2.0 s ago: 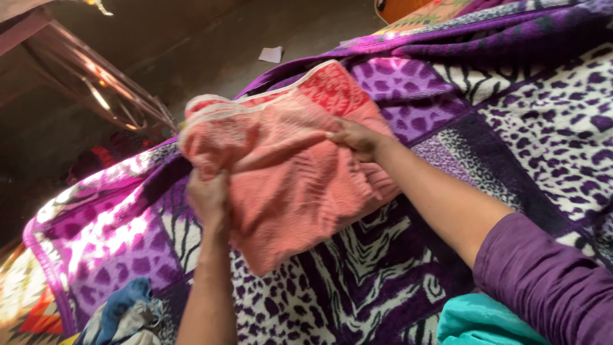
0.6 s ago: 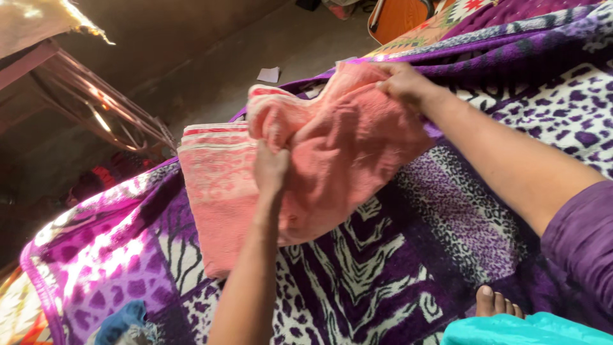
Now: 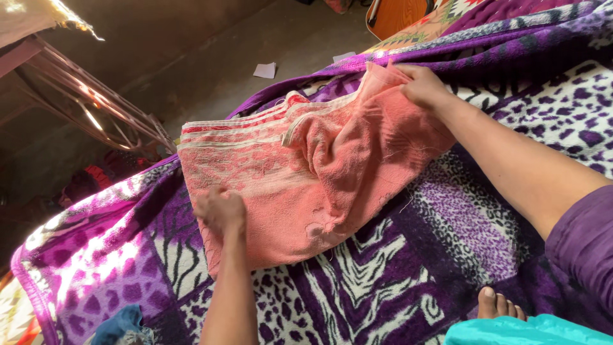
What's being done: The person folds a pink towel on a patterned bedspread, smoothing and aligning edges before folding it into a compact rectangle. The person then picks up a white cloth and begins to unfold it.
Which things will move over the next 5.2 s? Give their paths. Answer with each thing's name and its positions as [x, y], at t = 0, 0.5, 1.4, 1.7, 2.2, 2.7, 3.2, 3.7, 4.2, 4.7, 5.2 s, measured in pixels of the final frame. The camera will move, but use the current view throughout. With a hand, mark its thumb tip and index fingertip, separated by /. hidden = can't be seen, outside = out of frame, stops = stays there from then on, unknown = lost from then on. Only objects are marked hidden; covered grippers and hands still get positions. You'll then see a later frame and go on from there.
pink towel: [306, 172] [290, 182] [315, 172] [313, 171] [286, 176] [268, 194] [230, 215] [236, 218] stops
left hand: [230, 202]/[224, 192] [222, 190]/[207, 189] [297, 169]/[268, 174] [299, 159]/[290, 163] [216, 194]/[199, 168] [169, 223]/[172, 215] [70, 271]/[62, 288] [143, 290]/[122, 271] [261, 212]/[243, 190] [253, 203]/[246, 195] [224, 192]/[204, 177]
right hand: [402, 90]/[388, 71] [322, 129]/[307, 108] [314, 159]/[304, 135] [315, 159]/[303, 135] [326, 159]/[302, 137] [321, 118]/[306, 106] [358, 121]/[341, 107] [349, 140]/[352, 142] [365, 163]/[363, 163] [363, 156]/[366, 127] [340, 137]/[334, 121]

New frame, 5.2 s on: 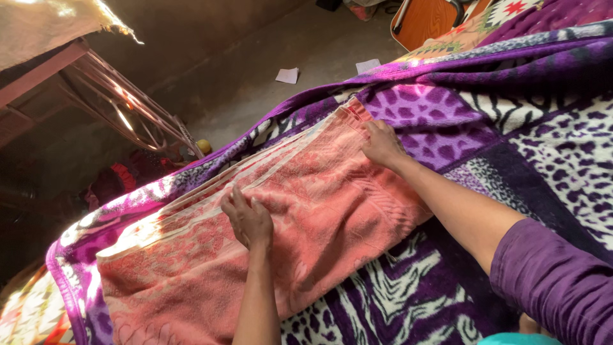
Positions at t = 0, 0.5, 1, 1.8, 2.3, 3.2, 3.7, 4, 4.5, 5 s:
pink towel: [263, 230] [266, 228] [272, 227] [271, 226] [262, 226] [267, 230] [267, 230] [271, 229] [266, 239] [245, 251]
left hand: [254, 201]/[234, 185] [269, 200]/[265, 196] [264, 186]/[267, 184] [208, 198]/[207, 202] [260, 198]/[245, 180] [309, 189]/[295, 172] [369, 211]/[355, 189] [436, 237]/[411, 193] [432, 186]/[368, 176] [318, 206]/[311, 198]
right hand: [370, 146]/[363, 129] [343, 138]/[345, 140] [366, 118]/[377, 112] [378, 121]/[382, 118] [350, 141]/[352, 125] [333, 165]/[333, 140] [379, 163]/[398, 130] [393, 162]/[396, 155] [371, 155]/[371, 146] [307, 176]/[303, 165]

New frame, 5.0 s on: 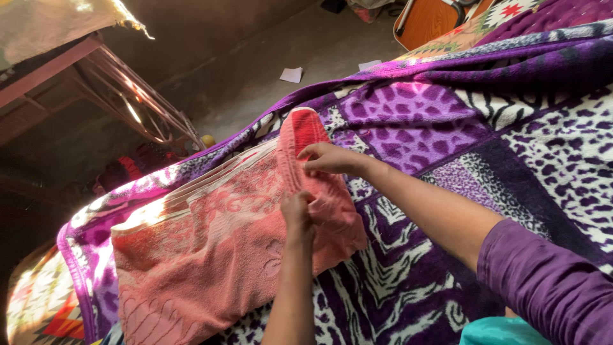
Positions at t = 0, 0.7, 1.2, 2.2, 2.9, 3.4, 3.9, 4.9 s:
pink towel: [239, 240] [233, 238] [236, 237] [230, 230] stops
left hand: [312, 199]/[305, 191] [242, 225]/[244, 211] [262, 213]/[255, 195] [271, 215]/[259, 186] [318, 198]/[314, 179] [308, 154]/[290, 137] [296, 207]/[295, 184] [276, 161]/[248, 140]
right hand: [301, 168]/[298, 158] [306, 185]/[304, 190] [312, 181]/[313, 176] [313, 229]/[312, 176] [320, 286]/[297, 271] [325, 286]/[301, 274] [299, 274]/[275, 268] [300, 276]/[277, 272]

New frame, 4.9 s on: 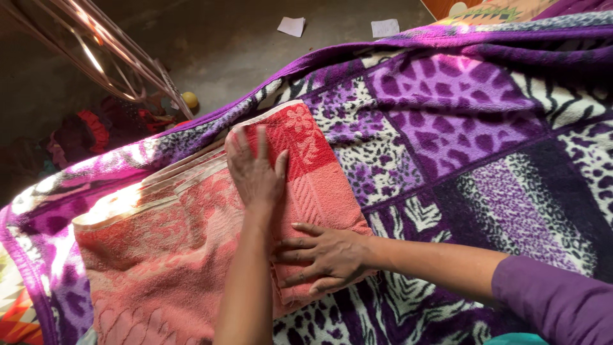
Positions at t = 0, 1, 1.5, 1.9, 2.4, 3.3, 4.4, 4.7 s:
left hand: [285, 149]/[252, 122] [262, 185]/[243, 169] [295, 204]/[265, 182] [294, 199]/[265, 178] [292, 202]/[269, 181] [270, 165]/[292, 165] [269, 155]/[280, 163] [294, 174]/[301, 162]
right hand: [311, 294]/[282, 286] [298, 267]/[276, 250] [277, 207]/[257, 187] [262, 179]/[237, 161] [264, 149]/[265, 139] [297, 148]/[293, 153] [302, 198]/[299, 197] [300, 186]/[298, 189]

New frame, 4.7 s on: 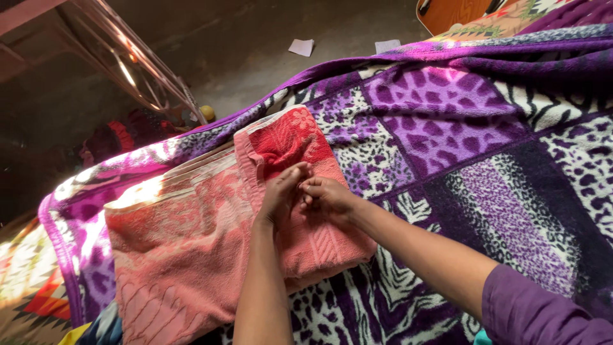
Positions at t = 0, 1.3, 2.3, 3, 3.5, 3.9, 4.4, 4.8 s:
pink towel: [238, 235] [245, 234] [243, 232] [237, 226] [240, 219] stops
left hand: [300, 175]/[306, 165] [263, 143]/[264, 146] [279, 147]/[264, 129] [251, 136]/[241, 131] [277, 151]/[271, 145] [278, 154]/[265, 133] [287, 170]/[271, 152] [283, 191]/[262, 176]
right hand: [305, 186]/[303, 190] [305, 135]/[301, 130] [283, 146]/[275, 112] [285, 171]/[274, 142] [282, 171]/[269, 149] [285, 171]/[278, 138] [291, 192]/[284, 152] [299, 201]/[287, 171]

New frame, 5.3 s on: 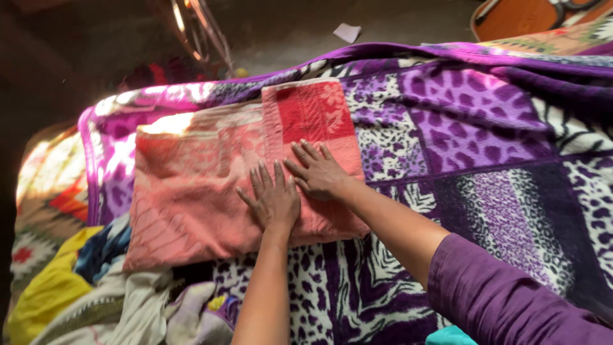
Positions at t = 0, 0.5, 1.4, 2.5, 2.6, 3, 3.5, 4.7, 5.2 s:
pink towel: [247, 177] [247, 177] [247, 177] [247, 177] [247, 177] [247, 177] [246, 184] [310, 180] [307, 182]
left hand: [292, 180]/[274, 161] [291, 187]/[272, 167] [312, 178]/[287, 161] [321, 179]/[299, 158] [321, 179]/[299, 156] [321, 182]/[300, 159] [377, 215]/[332, 178] [425, 204]/[408, 196] [291, 164]/[294, 143]
right hand: [295, 180]/[286, 158] [293, 177]/[277, 160] [280, 152]/[265, 131] [286, 149]/[269, 141] [285, 147]/[271, 132] [284, 136]/[273, 120] [309, 124]/[334, 88] [400, 123]/[412, 102] [308, 154]/[304, 128]

